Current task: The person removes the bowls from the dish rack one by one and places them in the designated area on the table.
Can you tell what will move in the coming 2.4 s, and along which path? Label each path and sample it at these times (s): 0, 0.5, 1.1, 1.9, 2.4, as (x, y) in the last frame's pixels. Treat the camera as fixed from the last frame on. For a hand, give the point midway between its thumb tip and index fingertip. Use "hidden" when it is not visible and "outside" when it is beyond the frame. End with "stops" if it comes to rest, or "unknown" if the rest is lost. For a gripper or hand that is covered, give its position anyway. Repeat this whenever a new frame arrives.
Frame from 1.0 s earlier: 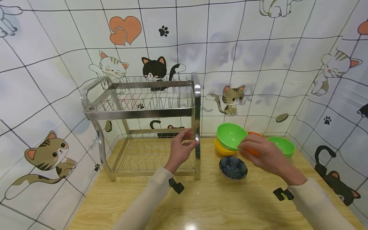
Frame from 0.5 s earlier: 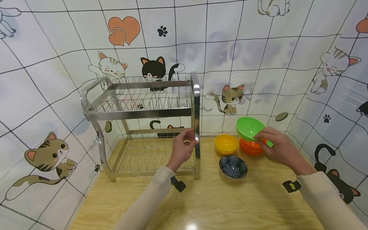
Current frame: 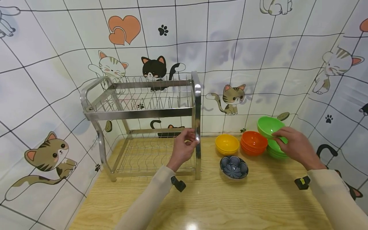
green plastic bowl: (271, 128) (280, 133) (280, 139) (279, 143) (279, 142)
right hand: (276, 139) (283, 143) (284, 149) (283, 152) (280, 148)

